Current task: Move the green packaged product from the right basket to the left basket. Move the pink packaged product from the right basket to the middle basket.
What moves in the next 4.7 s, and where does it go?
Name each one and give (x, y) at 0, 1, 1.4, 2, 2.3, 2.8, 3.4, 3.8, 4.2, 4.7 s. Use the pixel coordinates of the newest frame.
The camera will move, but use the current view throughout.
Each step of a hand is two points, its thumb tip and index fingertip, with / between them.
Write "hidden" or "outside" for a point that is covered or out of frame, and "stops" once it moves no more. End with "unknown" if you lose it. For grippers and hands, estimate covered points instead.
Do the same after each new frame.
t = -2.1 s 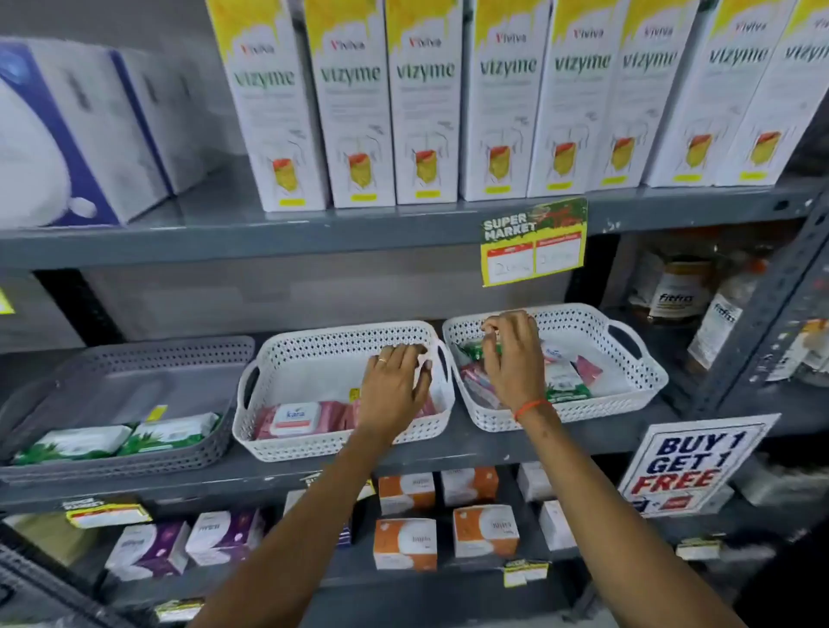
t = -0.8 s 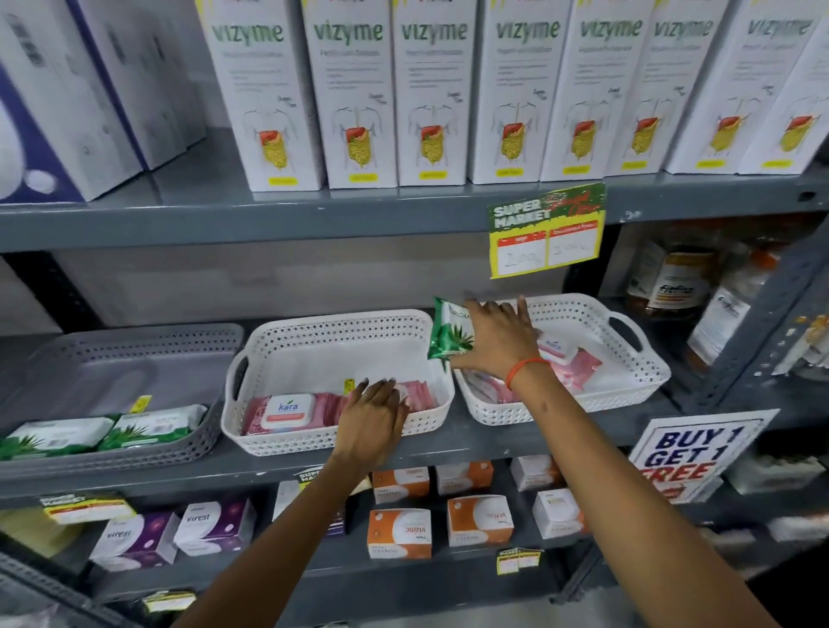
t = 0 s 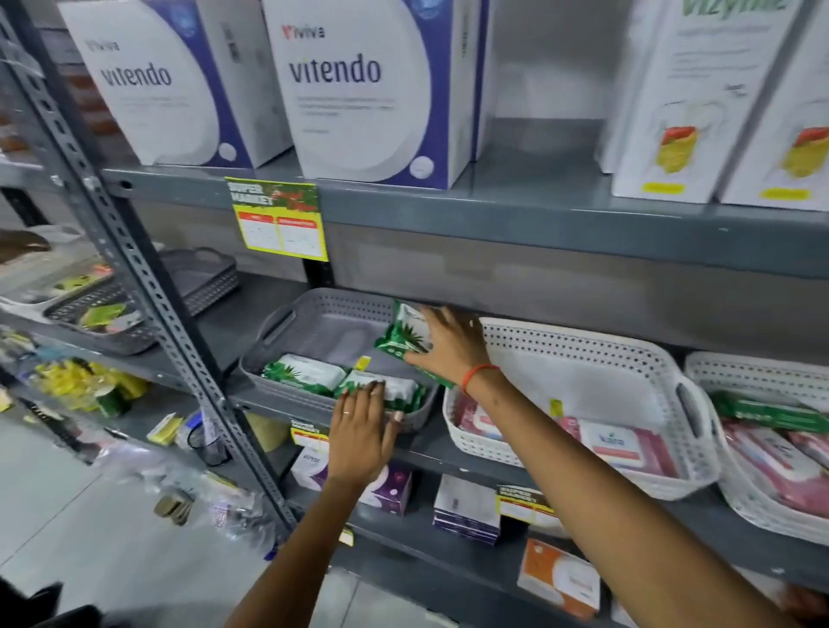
green wet wipes pack: (408, 334) (296, 362) (309, 360) stops
green wet wipes pack: (771, 413) (771, 413) (771, 413) (771, 413) (751, 412) (745, 405) (516, 341) (366, 374) (388, 369) (388, 369)
pink wet wipes pack: (777, 464) (777, 464) (777, 464) (777, 464) (777, 464) (777, 464) (777, 464) (777, 464) (777, 464) (803, 482)
left hand: (392, 413)/(376, 390) (390, 422)/(377, 403) (456, 431)/(430, 399) (576, 452)/(537, 405) (570, 451)/(536, 408) (573, 448)/(532, 416) (465, 428)/(447, 395) (465, 444)/(444, 399) (477, 430)/(459, 392) (561, 446)/(533, 403)
right hand: (395, 355)/(410, 307) (302, 345)/(306, 321) (497, 342)/(492, 338) (747, 429)/(778, 396) (767, 427)/(733, 372) (779, 421)/(734, 381) (515, 375)/(517, 320) (387, 382)/(368, 350) (416, 345)/(410, 317) (732, 433)/(767, 420)

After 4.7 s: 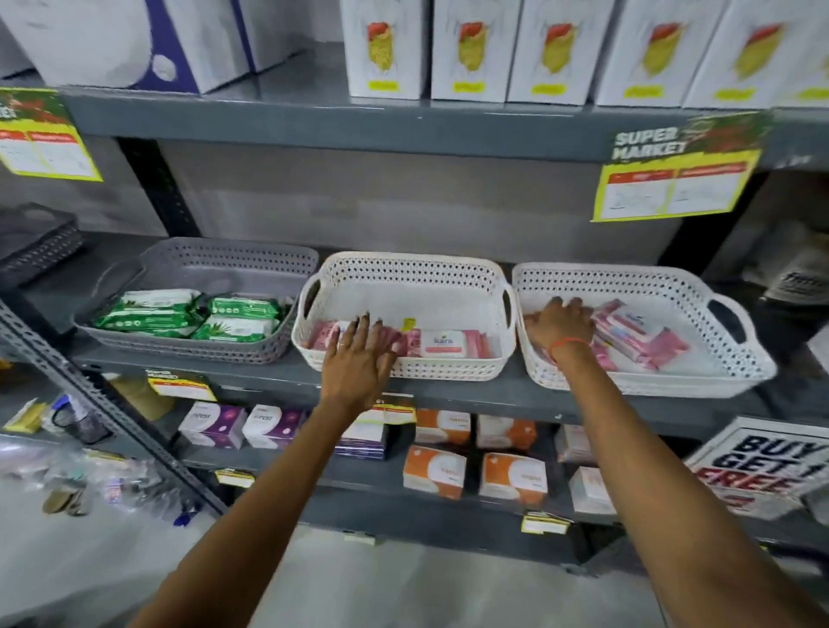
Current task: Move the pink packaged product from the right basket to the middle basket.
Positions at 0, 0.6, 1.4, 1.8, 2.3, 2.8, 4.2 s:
pink wet wipes pack: (570, 347) (487, 255) (341, 317) stops
pink wet wipes pack: (637, 334) (637, 334) (637, 334) (637, 334) (615, 328) (513, 255) (430, 315)
left hand: (391, 348)/(374, 318) (367, 349)/(344, 322) (375, 345)/(334, 314) (411, 349)/(392, 309) (443, 351)/(419, 314) (426, 348)/(394, 307) (392, 339)/(360, 302)
right hand: (531, 321)/(559, 307) (486, 285)/(513, 243) (355, 318)/(352, 309) (464, 273)/(458, 265) (602, 342)/(641, 312) (515, 280)/(549, 246) (410, 272)/(410, 262)

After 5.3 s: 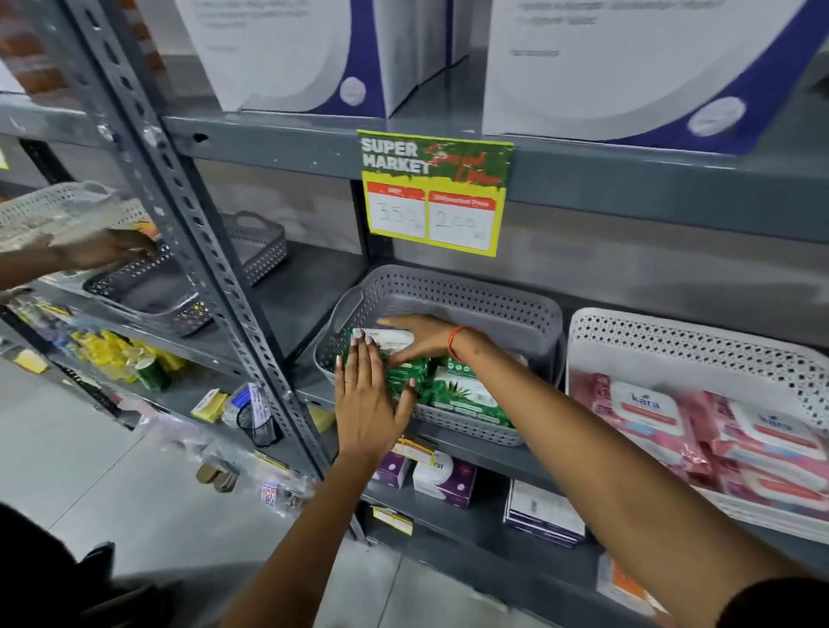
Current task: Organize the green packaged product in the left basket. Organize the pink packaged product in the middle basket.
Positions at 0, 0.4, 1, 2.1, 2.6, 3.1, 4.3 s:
green wet wipes pack: (385, 344) (397, 321) (405, 320) stops
green wet wipes pack: (457, 368) (457, 368) (482, 361) (474, 339) stops
pink wet wipes pack: (637, 412) (637, 412) (637, 412) (639, 399) (613, 376) (629, 378) (629, 378)
left hand: (410, 378)/(370, 345) (408, 381)/(369, 344) (455, 386)/(421, 335) (647, 445)/(569, 361) (646, 449)/(572, 361) (664, 456)/(593, 362) (456, 338)/(447, 313)
right hand: (421, 335)/(424, 309) (399, 328)/(412, 300) (468, 361)/(464, 333) (626, 429)/(606, 365) (615, 411)/(598, 346) (697, 405)/(683, 345) (489, 331)/(494, 309)

